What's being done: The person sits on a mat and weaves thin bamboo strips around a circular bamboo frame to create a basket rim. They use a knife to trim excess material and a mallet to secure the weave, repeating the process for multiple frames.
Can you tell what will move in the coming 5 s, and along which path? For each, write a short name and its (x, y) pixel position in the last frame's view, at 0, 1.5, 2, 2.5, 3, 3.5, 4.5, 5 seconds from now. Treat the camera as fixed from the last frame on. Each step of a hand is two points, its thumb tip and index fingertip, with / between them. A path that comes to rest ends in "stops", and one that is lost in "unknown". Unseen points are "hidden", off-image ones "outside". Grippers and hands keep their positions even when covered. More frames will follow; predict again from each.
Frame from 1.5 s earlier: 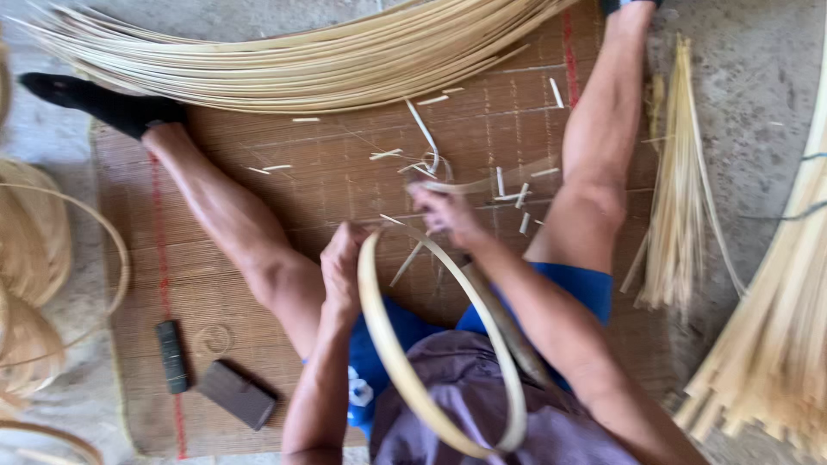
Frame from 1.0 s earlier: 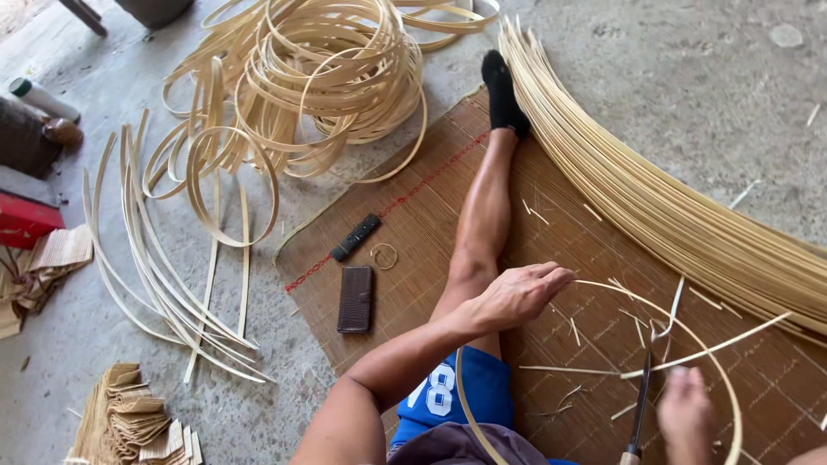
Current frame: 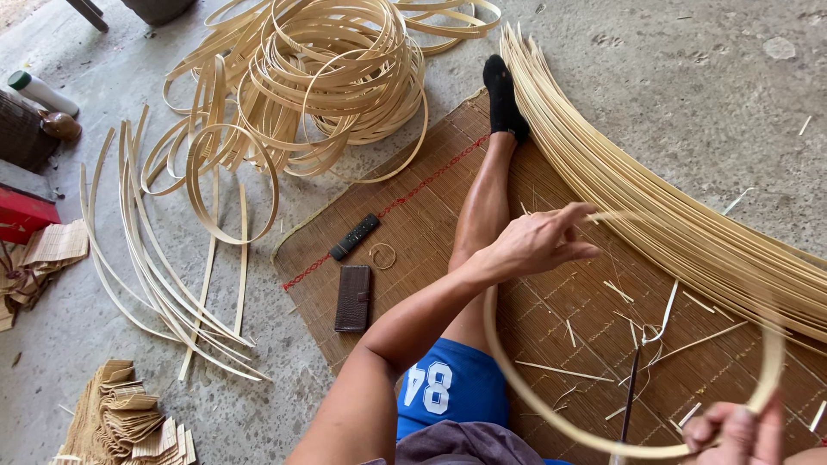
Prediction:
bamboo hoop: (633, 333) (711, 309) (808, 318) (781, 303) outside (765, 393) outside (771, 281)
left hand: (591, 254)/(586, 213) (603, 251)/(616, 236) (636, 326)/(633, 272) (637, 325)/(652, 344) (646, 330)/(671, 369) outside (658, 284)/(669, 253) (620, 267)/(626, 238)
right hand: (744, 420)/(755, 399) (819, 439)/outside outside outside outside outside outside (777, 410)/outside

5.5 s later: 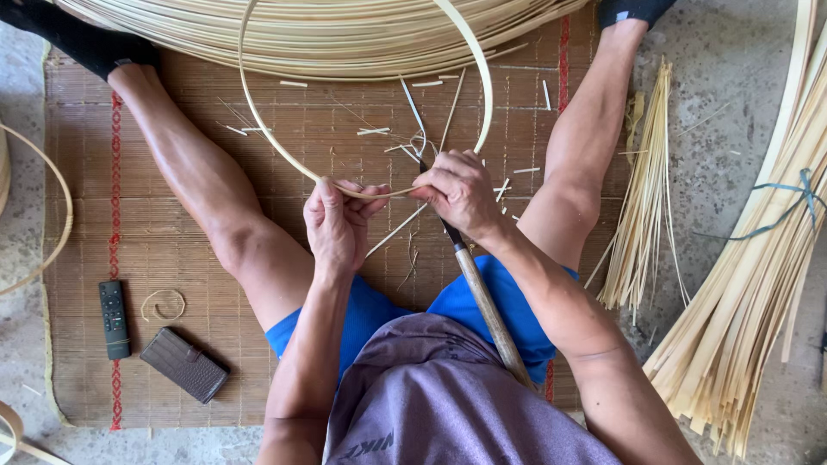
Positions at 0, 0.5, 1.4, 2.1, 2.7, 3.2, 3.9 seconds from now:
long knife with wooden handle: (470, 271) (470, 271) (486, 263) (574, 287) (608, 256) stops
flat bamboo rim strip: hidden hidden hidden hidden (317, 11) (366, 41) (450, 243)
flat bamboo rim strip: hidden hidden hidden hidden outside (344, 114) (344, 114)
left hand: (326, 186)/(357, 189) (321, 184)/(320, 163) (28, 231)/(36, 212) (289, 30)/(300, 35) outside (342, 25)/(355, 25) (127, 129)/(119, 107)
right hand: (410, 194)/(420, 185) (478, 143)/(511, 97) (460, 226)/(459, 190) (559, 286)/(588, 267) (526, 152)/(520, 137) (590, 116)/(576, 111) (693, 39)/(685, 43)

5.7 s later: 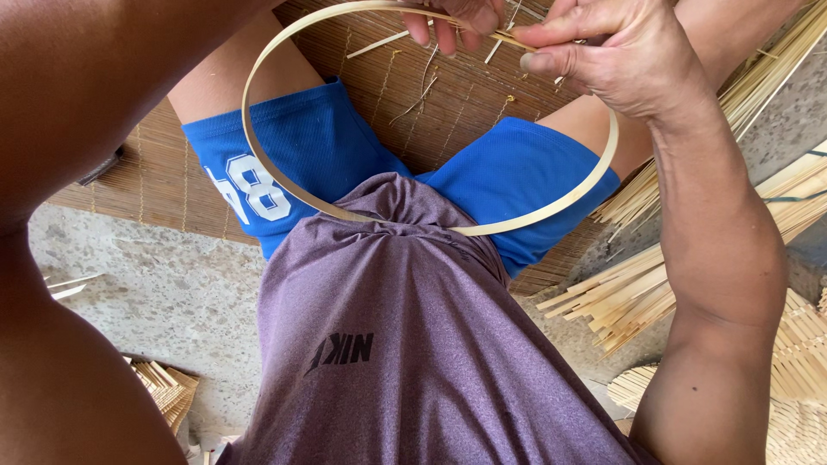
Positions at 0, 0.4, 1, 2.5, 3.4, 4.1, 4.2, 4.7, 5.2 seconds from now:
flat bamboo rim strip: (429, 119) (430, 132) (502, 184) (517, 215) (498, 211) (486, 196) (489, 190) (437, 209) (522, 142)
thin bamboo binding strip: hidden hidden outside (592, 23) (514, 296) (528, 174) (501, 234) (450, 204) outside
left hand: (485, 31)/(469, 29) (502, 22)/(486, 16) (474, 184)/(517, 140) (505, 228)/(545, 189) (458, 202)/(502, 165) (490, 166)/(481, 164) (498, 150)/(495, 125) (458, 146)/(447, 146) (456, 98)/(493, 75)
right hand: (532, 70)/(531, 45) (521, 73)/(521, 58) (494, 5)/(486, 16) (522, 189)/(519, 187) (489, 267)/(498, 236) (515, 229)/(507, 198) (511, 212)/(511, 181) (493, 175)/(489, 175) (472, 61)/(497, 78)

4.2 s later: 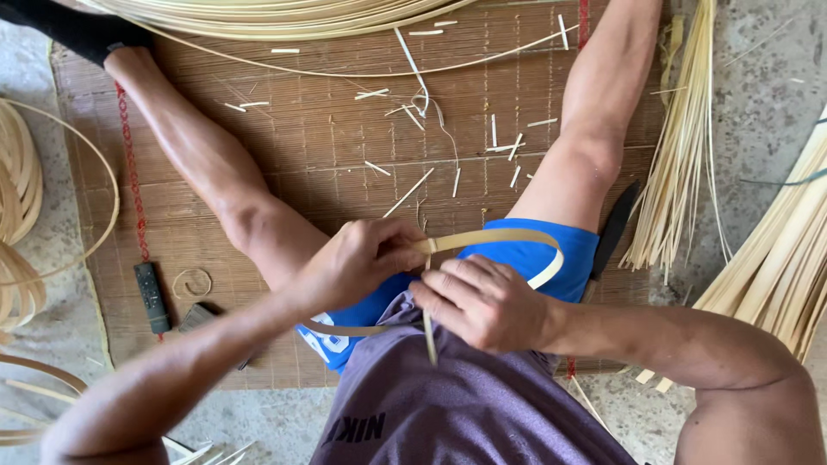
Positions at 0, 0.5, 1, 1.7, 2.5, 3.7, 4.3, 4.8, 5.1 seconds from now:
flat bamboo rim strip: (429, 284) (403, 310) (458, 236) (413, 268) (427, 249) (420, 232) (381, 355) (373, 355) (339, 311)
thin bamboo binding strip: (428, 316) (408, 304) (370, 175) (381, 173) (404, 171) (343, 106) (322, 247) (341, 244) (334, 194)
left hand: (419, 256)/(416, 239) (394, 264)/(397, 263) (398, 229)/(410, 207) (391, 236)/(403, 206) (404, 221)/(406, 196) (328, 122)/(324, 103) (334, 262)/(322, 242) (291, 248)/(313, 255) (311, 196)/(310, 188)
right hand: (429, 298)/(418, 279) (428, 272)/(424, 274) (394, 205)/(416, 206) (385, 179)/(394, 186) (398, 165)/(408, 180) (365, 104)/(363, 97) (336, 245)/(329, 249) (367, 232)/(347, 235) (436, 169)/(432, 162)

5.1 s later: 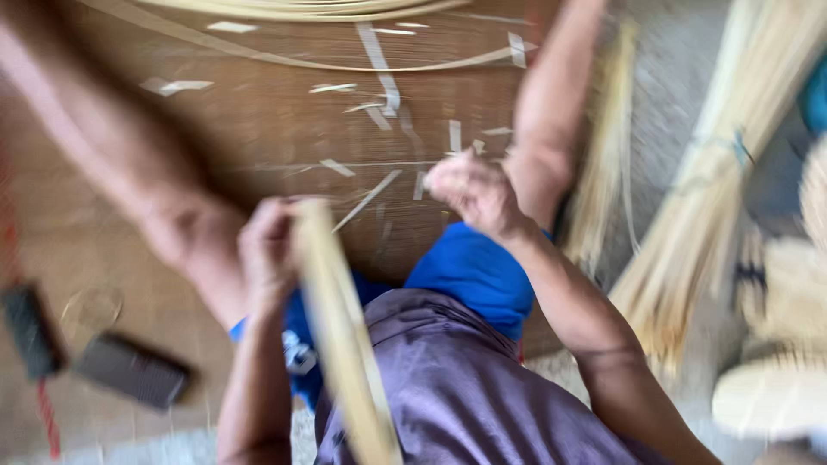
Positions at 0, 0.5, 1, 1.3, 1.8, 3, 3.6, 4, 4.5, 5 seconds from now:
long knife with wooden handle: hidden (537, 265) (568, 305) (503, 282) (535, 263) hidden (567, 332) (567, 332) (567, 332) hidden
flat bamboo rim strip: (346, 336) (249, 281) (383, 286) (410, 297) (429, 292) (379, 166) (456, 128) (481, 135) (398, 73) (372, 174)
thin bamboo binding strip: (345, 218) (330, 142) (395, 145) (412, 161) hidden hidden hidden hidden hidden hidden
left hand: (316, 219)/(316, 211) (307, 152)/(308, 153) (376, 160)/(374, 157) (390, 173)/(387, 170) (361, 169)/(363, 161) (330, 115)/(301, 49) (326, 119)/(312, 68) (372, 178)/(363, 135) (266, 124)/(249, 99) (344, 40)/(310, 51)
right hand: (446, 196)/(445, 189) (543, 225)/(568, 218) (559, 213)/(534, 193) (424, 191)/(395, 157) (506, 145)/(496, 139) (496, 163)/(503, 124) (472, 23)/(492, 17) outside (528, 66)/(536, 19) (482, 151)/(479, 107)

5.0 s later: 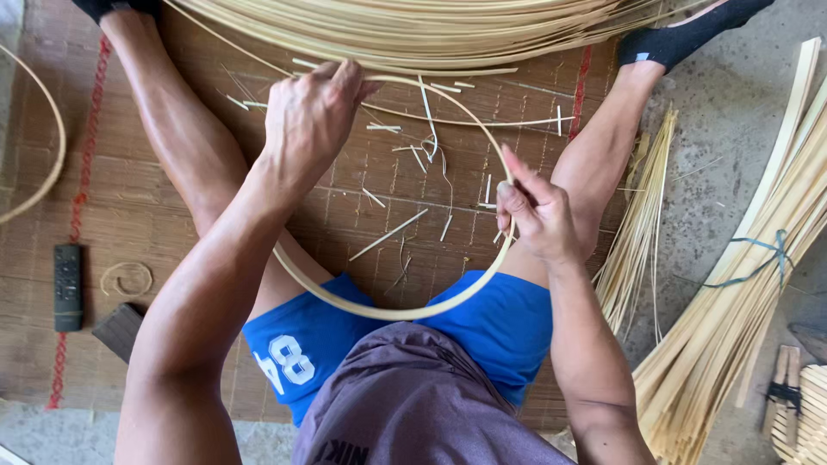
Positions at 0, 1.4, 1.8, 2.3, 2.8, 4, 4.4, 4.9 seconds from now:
flat bamboo rim strip: (388, 196) (201, 71) hidden hidden hidden hidden hidden hidden
flat bamboo rim strip: (355, 103) (355, 103) (355, 103) (377, 76) (380, 86) (481, 343) (406, 248) (378, 240)
left hand: (379, 74)/(348, 79) (168, 214)/(150, 190) (167, 231)/(167, 205) (326, 168)/(337, 157) (339, 82)/(351, 85) (252, 132)/(259, 114) (416, 173)/(413, 175) (424, 175)/(417, 179)
right hand: (498, 189)/(502, 148) (514, 146)/(506, 127) (489, 113)/(481, 119) (564, 86)/(553, 89) (652, 132)/(634, 134) unknown

